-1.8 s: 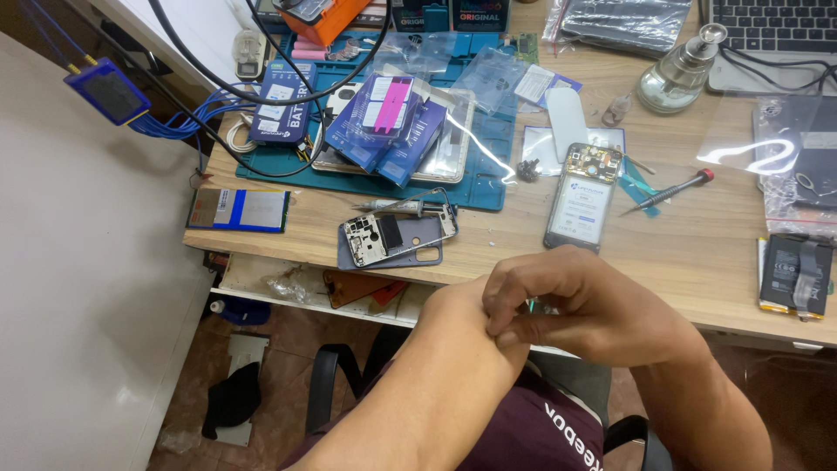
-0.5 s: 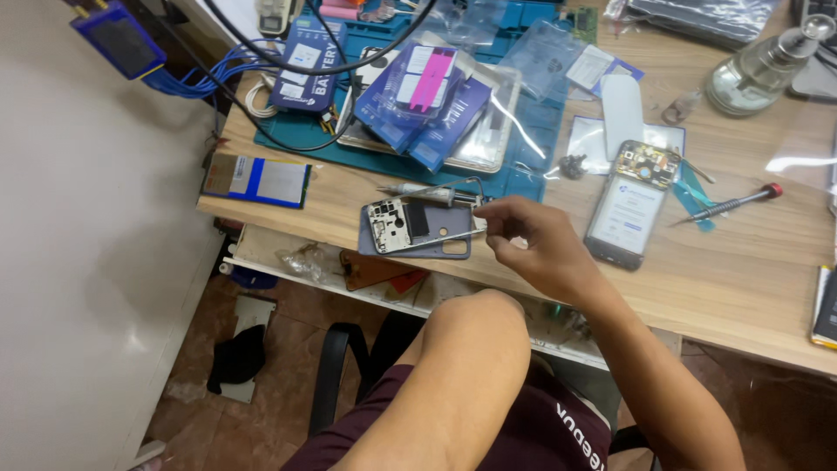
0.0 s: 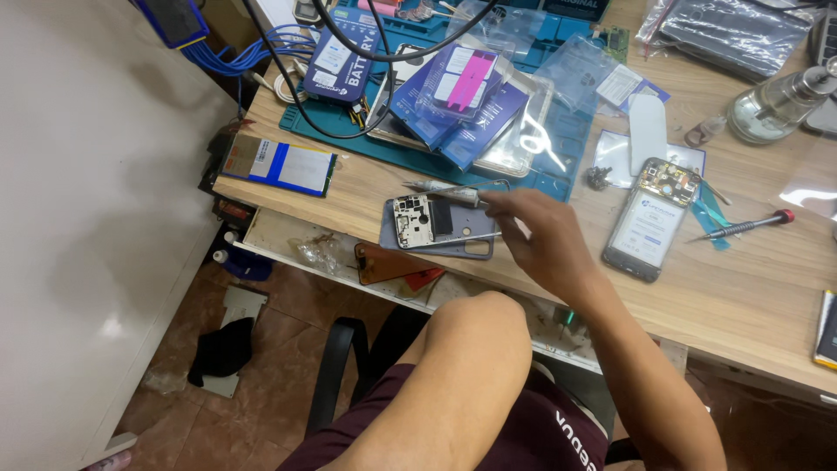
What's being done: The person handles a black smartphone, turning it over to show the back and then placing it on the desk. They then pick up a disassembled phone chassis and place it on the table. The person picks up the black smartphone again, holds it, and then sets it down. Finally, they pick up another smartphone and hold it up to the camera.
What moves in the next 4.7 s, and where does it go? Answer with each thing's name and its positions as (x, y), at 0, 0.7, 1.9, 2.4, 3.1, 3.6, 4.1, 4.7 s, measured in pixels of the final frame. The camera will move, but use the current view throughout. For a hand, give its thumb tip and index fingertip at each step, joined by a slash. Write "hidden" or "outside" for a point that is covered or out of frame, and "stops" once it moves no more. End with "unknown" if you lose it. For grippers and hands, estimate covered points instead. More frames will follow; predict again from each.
disassembled phone chassis with purple-gray back: (442, 222) (442, 222) (446, 240) (477, 252) (552, 275) (604, 295) (676, 314) (736, 303)
left hand: (449, 372)/(457, 355) (441, 394)/(435, 368) (434, 257)/(406, 233) (467, 273)/(442, 243) (542, 310)/(517, 273) (591, 340)/(566, 297) (650, 381)/(627, 329) (718, 420)/(709, 358)
right hand: (499, 224)/(479, 202) (527, 260)/(526, 238) (479, 296)/(495, 267) (513, 303)/(525, 258) (589, 327)/(604, 303) (642, 346)/(655, 321) (714, 363)/(725, 333) (776, 314)/(797, 296)

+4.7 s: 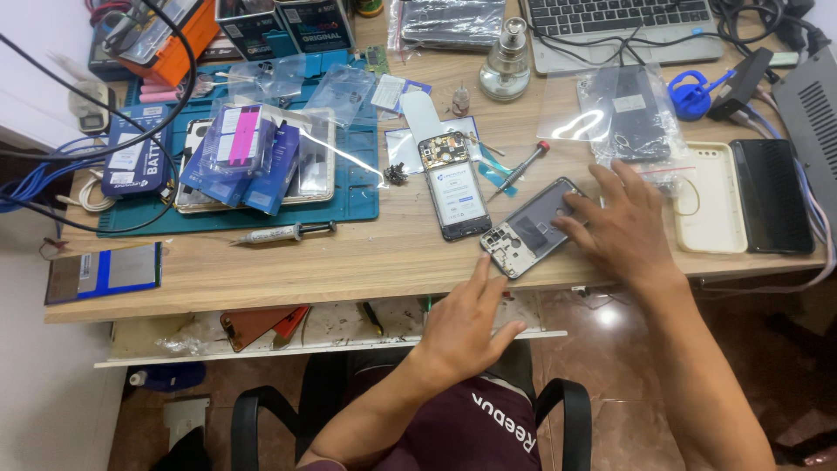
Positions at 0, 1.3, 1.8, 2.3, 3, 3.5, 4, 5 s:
disassembled phone chassis with purple-gray back: (535, 229) (538, 197) stops
black OPPO smartphone with open back: (454, 186) (454, 186) (454, 186) (449, 169) (384, 111) (395, 120) stops
left hand: (524, 335)/(506, 286) (355, 400)/(347, 399) (187, 320)/(280, 295) (328, 121)/(331, 168) (311, 90)/(350, 76) (332, 99)/(365, 82) (339, 108)/(364, 89) (338, 109)/(364, 83)
right hand: (558, 226)/(573, 205) (352, 266)/(313, 282) (421, 210)/(469, 179) (418, 183)/(458, 165) (397, 94)/(364, 108) (421, 90)/(377, 108) (430, 90)/(391, 96) (440, 100)/(400, 101)

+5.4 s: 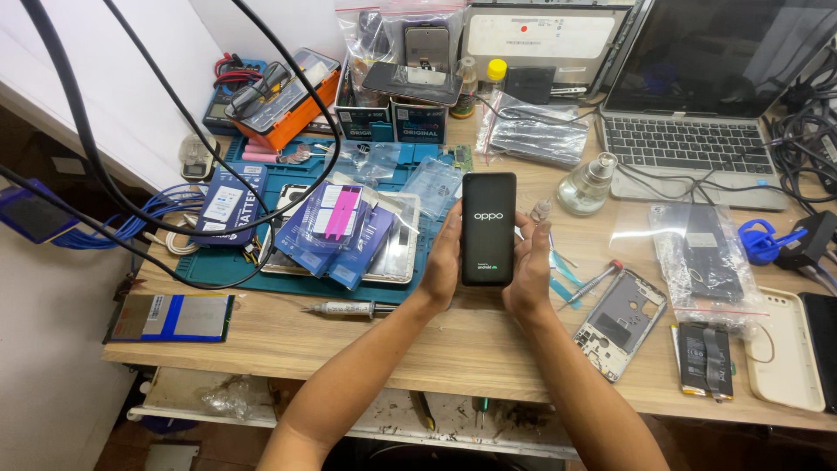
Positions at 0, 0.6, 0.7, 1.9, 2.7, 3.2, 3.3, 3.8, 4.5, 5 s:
black OPPO smartphone with open back: (488, 229) (488, 230) (488, 230) (476, 224) (466, 241) (467, 242) (467, 241) (468, 243) (462, 247) (461, 248)
left hand: (458, 223)/(475, 197) (460, 224)/(476, 195) (460, 224)/(477, 194) (444, 215)/(466, 192) (433, 205)/(439, 193) (440, 220)/(443, 197) (440, 223)/(444, 197) (439, 225)/(443, 191) (432, 209)/(433, 201) (432, 203)/(426, 212)
right hand: (552, 231)/(502, 216) (552, 233)/(504, 215) (552, 232)/(503, 216) (534, 233)/(490, 210) (528, 241)/(479, 225) (528, 240)/(480, 225) (528, 240)/(480, 225) (531, 234)/(475, 228) (523, 237)/(470, 231) (520, 238)/(471, 232)

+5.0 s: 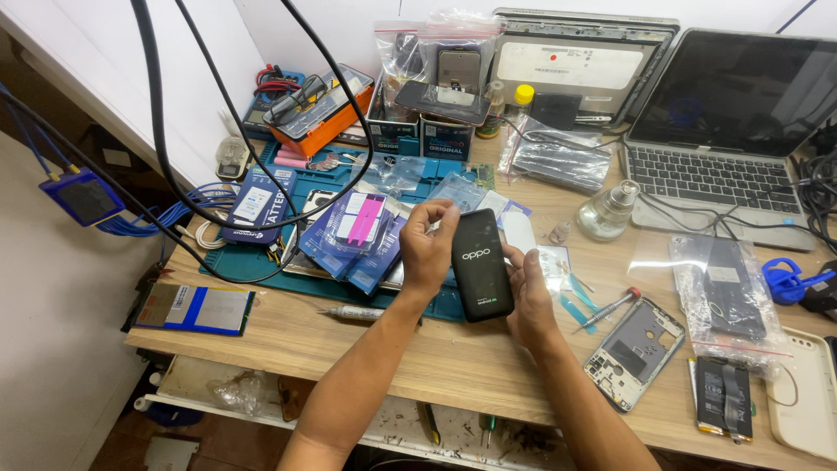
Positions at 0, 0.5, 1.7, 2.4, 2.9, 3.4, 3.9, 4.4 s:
black OPPO smartphone with open back: (481, 264) (495, 256) (536, 239) (553, 238) (542, 234) (541, 235) (539, 236) (533, 240)
left hand: (456, 217)/(450, 227) (459, 222)/(467, 215) (505, 268)/(509, 240) (515, 293)/(521, 250) (521, 292)/(513, 244) (523, 289)/(510, 242) (522, 275)/(515, 242) (509, 253)/(511, 235)
right hand: (540, 258)/(491, 249) (558, 256)/(505, 245) (599, 253)/(553, 236) (618, 253)/(568, 232) (610, 252)/(554, 224) (610, 252)/(552, 225) (611, 251)/(550, 224) (597, 247)/(539, 231)

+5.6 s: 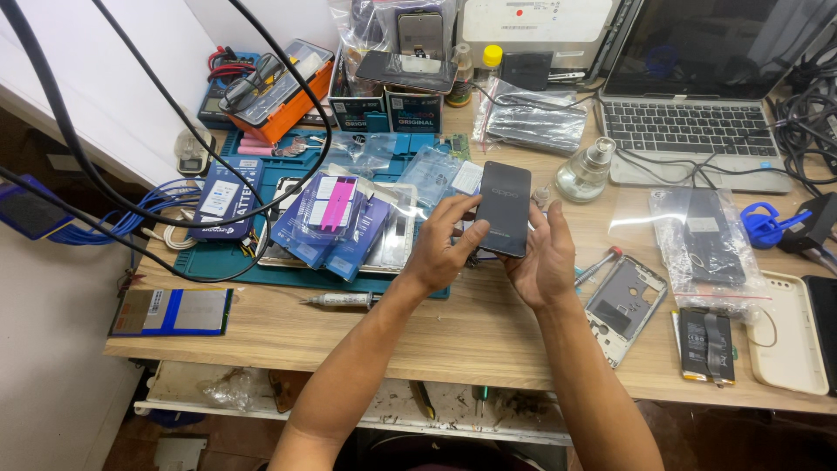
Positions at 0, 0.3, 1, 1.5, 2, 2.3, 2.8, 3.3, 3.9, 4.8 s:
left hand: (488, 230)/(483, 204) (483, 225)/(481, 204) (504, 263)/(506, 254) (502, 258)/(504, 255) (511, 264)/(514, 258) (510, 262)/(512, 258) (510, 260)/(517, 254) (511, 263)/(515, 264) (510, 262)/(504, 263) (462, 223)/(469, 187)
right hand: (557, 210)/(511, 202) (509, 235)/(513, 193) (546, 215)/(511, 205) (546, 212)/(507, 199) (540, 215)/(506, 204) (539, 216)/(506, 204) (539, 214)/(505, 205) (541, 212)/(507, 201) (547, 211)/(509, 202) (564, 214)/(525, 194)

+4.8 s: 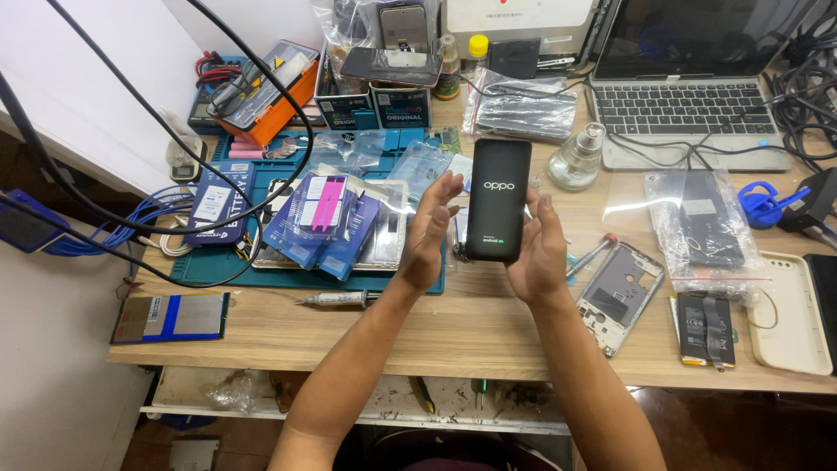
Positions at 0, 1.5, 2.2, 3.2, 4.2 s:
left hand: (446, 216)/(454, 180) (443, 216)/(469, 184) stops

